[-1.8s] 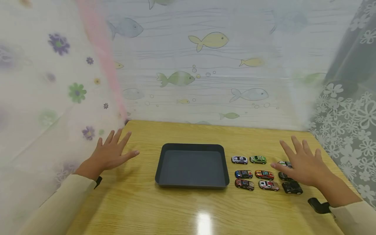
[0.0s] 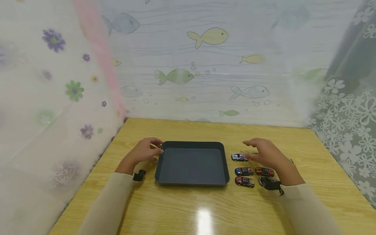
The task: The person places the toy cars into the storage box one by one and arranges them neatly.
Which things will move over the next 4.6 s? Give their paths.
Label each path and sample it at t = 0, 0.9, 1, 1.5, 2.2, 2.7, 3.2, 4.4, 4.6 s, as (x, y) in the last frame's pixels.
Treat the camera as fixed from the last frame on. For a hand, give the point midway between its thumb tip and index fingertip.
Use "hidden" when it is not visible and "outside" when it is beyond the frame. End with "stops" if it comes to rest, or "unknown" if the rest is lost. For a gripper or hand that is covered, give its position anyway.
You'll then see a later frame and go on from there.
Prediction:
white and purple toy car: (239, 157) (239, 157) (239, 157) (238, 157) (233, 150) (215, 148) (196, 149) (176, 151) (176, 151)
right hand: (242, 150) (237, 155) (237, 156) (236, 157) (231, 151) (213, 149) (195, 149) (175, 151) (175, 150)

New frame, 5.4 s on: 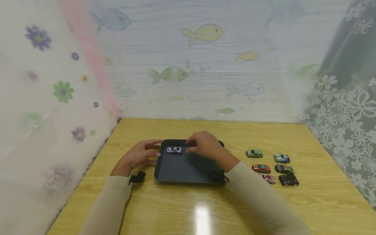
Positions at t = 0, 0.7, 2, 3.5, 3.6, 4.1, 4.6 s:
blue and black toy car: (241, 169) (241, 169) (239, 167) (214, 155) (212, 155) (201, 152) (191, 153)
right hand: (185, 148) (226, 153) (240, 167) (215, 157) (213, 157) (202, 154) (192, 155)

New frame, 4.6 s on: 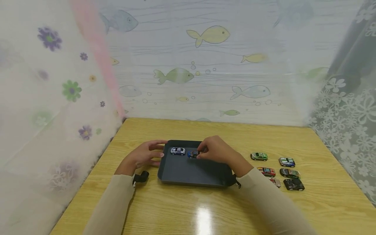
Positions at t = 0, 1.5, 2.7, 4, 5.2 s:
blue and black toy car: (194, 154) (176, 159) stops
right hand: (195, 156) (177, 160) (184, 157) (247, 176) (245, 183)

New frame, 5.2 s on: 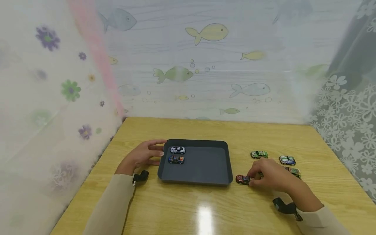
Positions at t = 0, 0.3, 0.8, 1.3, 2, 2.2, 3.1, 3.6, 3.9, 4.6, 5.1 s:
dark red and black toy car: (244, 180) (244, 178) (245, 170) (232, 166) (214, 160) (209, 159) (187, 157) (179, 162) (175, 166) (173, 171) (173, 171)
right hand: (245, 182) (245, 180) (246, 172) (234, 168) (217, 162) (212, 161) (190, 159) (180, 163) (175, 167) (173, 171) (173, 169)

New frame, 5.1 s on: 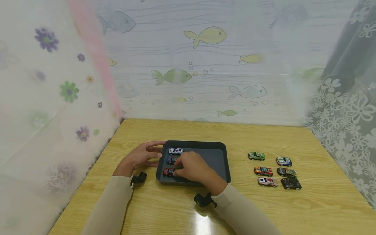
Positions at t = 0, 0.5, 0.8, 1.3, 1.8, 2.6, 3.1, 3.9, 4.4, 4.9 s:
green toy car: (256, 156) (256, 156) (256, 156) (256, 156) (256, 156) (255, 155) (241, 151) (231, 146) (218, 145) (208, 148)
right hand: (171, 170) (187, 157) (206, 151) (239, 144) (254, 153) (253, 155) (241, 152) (231, 146) (218, 145) (207, 148)

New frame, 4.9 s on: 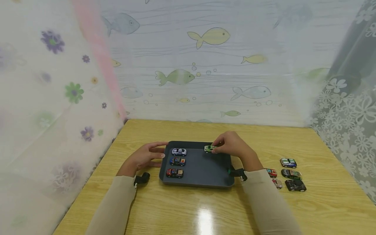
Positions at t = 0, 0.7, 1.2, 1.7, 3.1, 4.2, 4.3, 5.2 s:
green toy car: (211, 149) (203, 152) (200, 153) stops
right hand: (210, 149) (202, 152) (198, 153) (198, 154) (208, 150) (265, 163) (267, 164) (267, 171)

